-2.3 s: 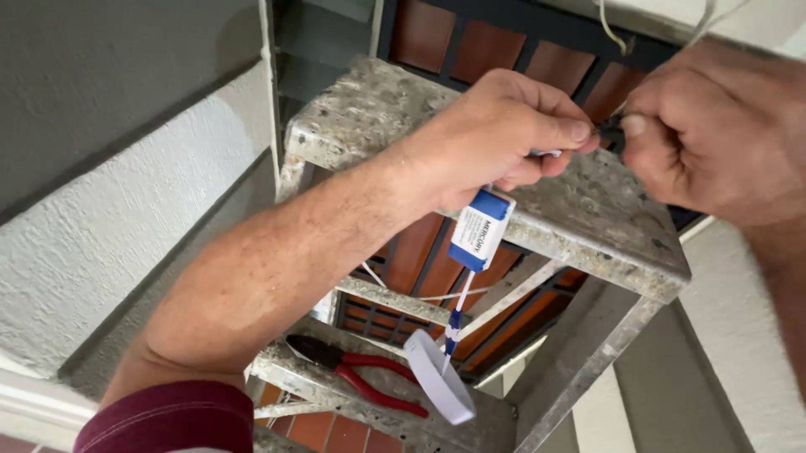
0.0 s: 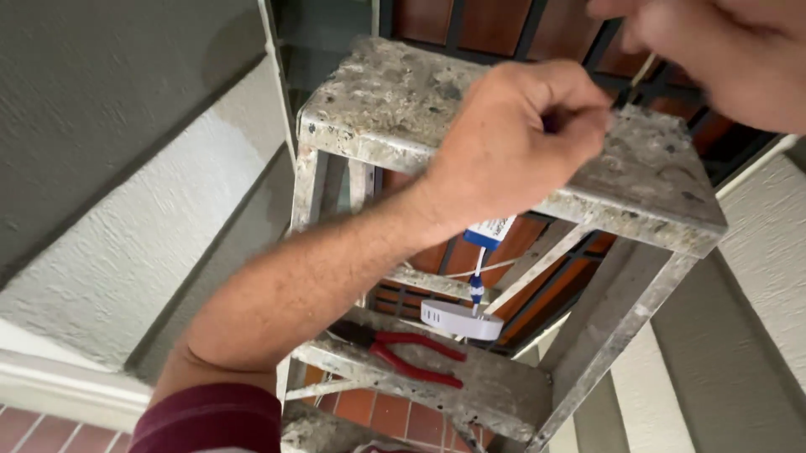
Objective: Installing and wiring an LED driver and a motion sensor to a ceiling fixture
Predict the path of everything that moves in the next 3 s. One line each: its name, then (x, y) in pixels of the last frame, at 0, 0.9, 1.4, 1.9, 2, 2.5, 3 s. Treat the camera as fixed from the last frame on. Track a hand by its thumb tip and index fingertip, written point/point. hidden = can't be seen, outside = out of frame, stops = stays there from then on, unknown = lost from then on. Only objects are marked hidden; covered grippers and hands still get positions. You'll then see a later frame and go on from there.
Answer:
blue and white LED driver with attached round light: (489, 232) (498, 231) (512, 246) (620, 246) (662, 246) (761, 276) outside
long cream wire: (644, 69) (677, 56) (700, 47) (730, 66) outside outside hidden
left hand: (594, 120)/(601, 141) (572, 116)/(577, 135) (625, 127)/(628, 141) (720, 87)/(698, 114) (753, 84)/(742, 106) outside outside
right hand: (637, 48)/(603, 18) (607, 45)/(623, 83) (731, 20)/(651, 68) (751, 1)/(728, 73) (766, 63)/(737, 86) outside outside

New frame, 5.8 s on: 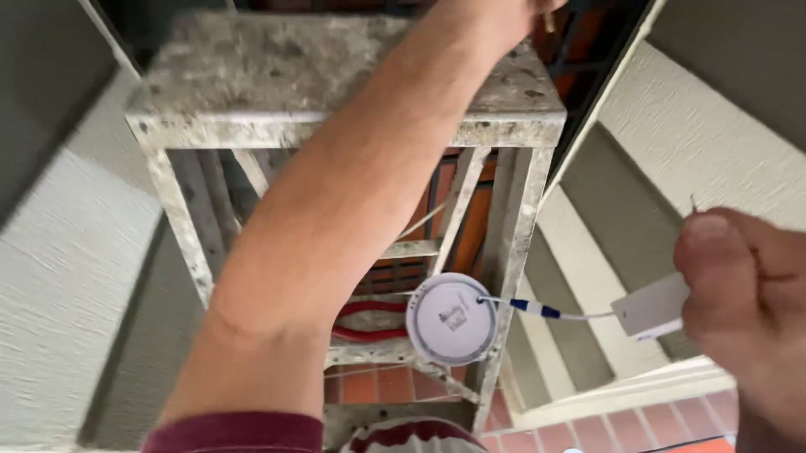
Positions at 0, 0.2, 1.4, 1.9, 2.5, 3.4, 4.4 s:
blue and white LED driver with attached round light: (655, 308) (654, 285) (529, 90) (584, 102) (639, 120) (646, 287) (556, 314)
right hand: (709, 219)/(710, 307) (762, 194)/(703, 262) outside outside outside/(660, 6) outside/(765, 94) (544, 262)/(560, 178)

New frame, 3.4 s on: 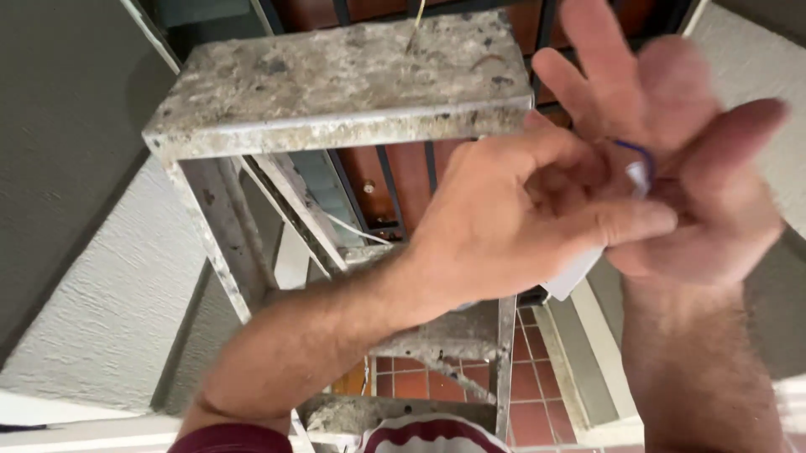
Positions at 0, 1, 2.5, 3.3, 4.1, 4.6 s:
blue and white LED driver with attached round light: (573, 271) (489, 301) outside outside outside outside
left hand: (639, 197)/(608, 201) (489, 239)/(489, 214) (463, 153)/(483, 71) outside outside outside
right hand: (753, 124)/(648, 61) (480, 250)/(500, 168) outside outside outside outside

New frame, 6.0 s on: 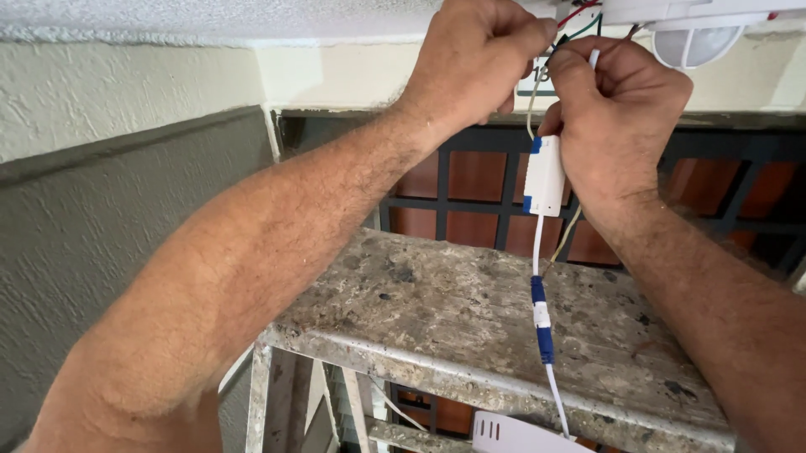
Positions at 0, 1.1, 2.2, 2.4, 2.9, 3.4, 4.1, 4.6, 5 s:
blue and white LED driver with attached round light: (544, 176) (543, 180) (526, 173) (504, 170) (520, 176) (530, 176) (537, 178) (530, 182) (520, 183)
red wire: (574, 14) (568, 33) (560, 16) (554, 19) (552, 18) (548, 22) (557, 31) (558, 35) (552, 38)
left hand: (551, 21)/(536, 63) (476, 59)/(527, 2) (539, 35)/(545, 28) (537, 30)/(541, 23) (531, 34)/(538, 20) (529, 35)/(535, 19) (524, 33)/(541, 34) (539, 54)/(538, 35) (529, 55)/(529, 41)
right hand: (561, 53)/(548, 68) (575, 65)/(557, 79) (549, 43)/(545, 91) (554, 51)/(530, 77) (540, 56)/(534, 71) (540, 43)/(553, 94) (545, 54)/(571, 112) (540, 51)/(536, 73) (538, 58)/(526, 67)

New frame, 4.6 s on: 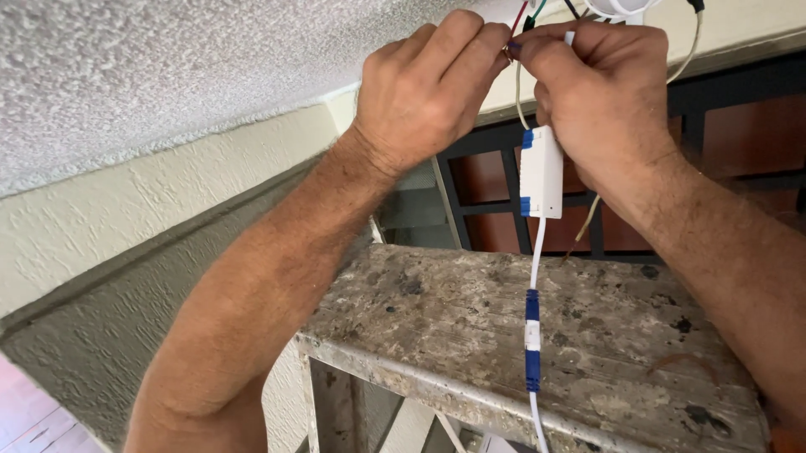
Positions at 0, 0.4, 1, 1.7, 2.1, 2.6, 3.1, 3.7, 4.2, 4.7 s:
blue and white LED driver with attached round light: (540, 172) (531, 175) (523, 170) (540, 172) (539, 174) (541, 178) (545, 178) (531, 176) (538, 178) (528, 179)
red wire: (518, 20) (514, 24) (508, 25) (514, 31) (509, 35) (516, 34) (522, 33) (508, 34) (515, 31) (509, 34)
left hand: (504, 45)/(497, 27) (496, 48)/(491, 36) (489, 42)/(488, 57) (499, 47)/(504, 64) (490, 44)/(487, 74) (489, 54)/(496, 73) (465, 48)/(490, 37) (490, 56)/(487, 81) (463, 59)/(493, 36) (492, 52)/(489, 70)
right hand: (518, 37)/(517, 61) (519, 44)/(510, 56) (515, 50)/(512, 73) (514, 43)/(507, 43) (511, 47)/(508, 44) (514, 51)/(511, 42) (517, 50)/(516, 45) (510, 51)/(503, 41) (514, 47)/(506, 39) (512, 52)/(504, 48)

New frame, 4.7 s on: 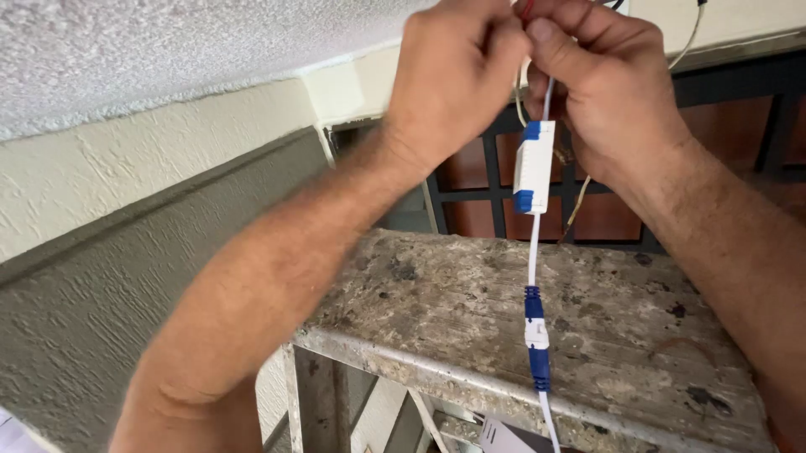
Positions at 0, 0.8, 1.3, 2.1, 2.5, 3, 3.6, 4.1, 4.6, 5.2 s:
blue and white LED driver with attached round light: (534, 166) (533, 173) (519, 164) (512, 166) (517, 169) (525, 161) (481, 171) (494, 165) (494, 178) (511, 200)
long cream wire: (578, 203) (578, 203) (578, 203) (578, 203) (578, 203) (578, 203) (578, 203) (578, 203) (663, 116) (641, 77)
short curved cream wire: (519, 101) (519, 101) (519, 101) (519, 101) (519, 101) (620, 127) (586, 127) stops
red wire: (526, 9) (536, 12) (516, 15) hidden hidden hidden outside hidden hidden hidden
left hand: (507, 27)/(502, 47) (494, 41)/(521, 16) (504, 26)/(486, 54) (496, 18)/(486, 30) (502, 12)/(503, 45) outside/(531, 30) (540, 62)/(490, 16) (552, 53)/(540, 32) (519, 60)/(547, 49) (614, 65)/(626, 57)
right hand: (528, 29)/(518, 24) (529, 33)/(521, 38) (517, 41)/(511, 39) (514, 69)/(528, 41) (527, 97)/(545, 51) (679, 132)/(727, 85) (756, 177)/(769, 160) (627, 203)/(599, 177) (679, 154)/(677, 148) (613, 92)/(625, 85)

